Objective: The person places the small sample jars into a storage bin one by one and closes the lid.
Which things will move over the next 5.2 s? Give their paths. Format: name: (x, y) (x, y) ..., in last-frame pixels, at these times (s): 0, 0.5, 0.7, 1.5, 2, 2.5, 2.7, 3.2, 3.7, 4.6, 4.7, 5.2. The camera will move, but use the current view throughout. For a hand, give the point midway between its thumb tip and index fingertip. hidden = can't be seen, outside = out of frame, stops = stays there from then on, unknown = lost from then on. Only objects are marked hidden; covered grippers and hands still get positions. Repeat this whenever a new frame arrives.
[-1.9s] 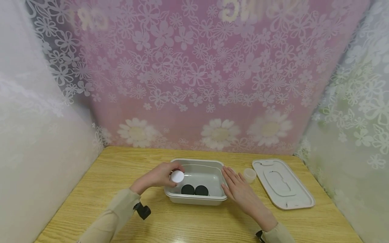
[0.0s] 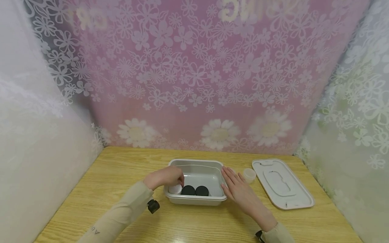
left hand: (187, 184) (189, 182) (191, 176) (173, 159) (175, 167) (177, 169) (177, 169) unknown

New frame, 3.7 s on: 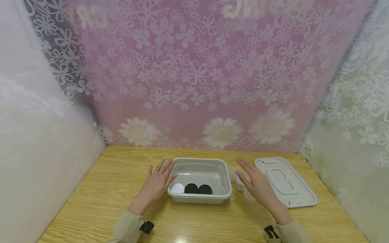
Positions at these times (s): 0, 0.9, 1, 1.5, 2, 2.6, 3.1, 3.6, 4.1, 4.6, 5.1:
small translucent jar: (248, 195) (248, 195) (250, 195) (251, 195) (257, 183) (245, 170) (225, 163) (204, 163) (190, 166) (183, 172) (183, 176)
right hand: (240, 165) (257, 186) (256, 188) (254, 192) (261, 179) (249, 167) (229, 161) (208, 161) (194, 165) (186, 171) (186, 175)

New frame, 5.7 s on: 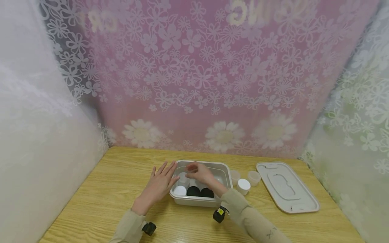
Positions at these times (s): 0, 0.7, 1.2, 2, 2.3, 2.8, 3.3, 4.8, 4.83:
small jar with white lid: (243, 186) (243, 186) (243, 186) (243, 186) (243, 186) (244, 186) (246, 179) (204, 168) (203, 168)
right hand: (190, 171) (211, 159) (232, 164) (249, 176) (248, 183) (248, 184) (250, 178) (208, 168) (208, 169)

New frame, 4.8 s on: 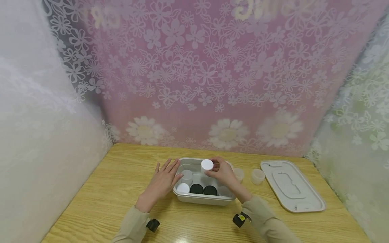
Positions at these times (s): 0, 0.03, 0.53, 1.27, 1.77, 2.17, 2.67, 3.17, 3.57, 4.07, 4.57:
small jar with white lid: (207, 167) (206, 167) (201, 174) (199, 177) stops
right hand: (212, 167) (211, 167) (205, 173) (203, 177) (211, 163) (223, 157) (250, 157) (265, 164) (264, 170) (262, 175) (261, 168)

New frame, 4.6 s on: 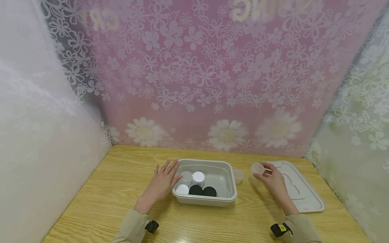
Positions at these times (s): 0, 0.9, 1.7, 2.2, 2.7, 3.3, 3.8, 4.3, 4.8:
small translucent jar: (257, 170) (246, 164) (217, 168) (212, 174) (210, 179) stops
right hand: (260, 168) (249, 162) (221, 166) (216, 174) (213, 179) (218, 162) (231, 157) (242, 163) (241, 172)

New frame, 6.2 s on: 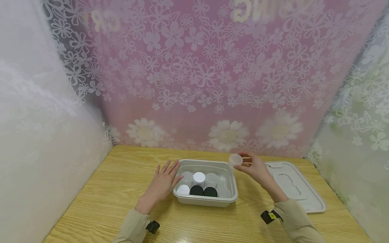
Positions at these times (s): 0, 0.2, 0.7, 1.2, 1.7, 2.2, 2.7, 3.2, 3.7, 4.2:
small translucent jar: (235, 161) (231, 162) (225, 170) (225, 173) (225, 176) (224, 177) stops
right hand: (240, 159) (235, 160) (228, 168) (226, 172) (227, 174) (227, 177) (226, 178) (223, 170) (234, 164) (255, 163)

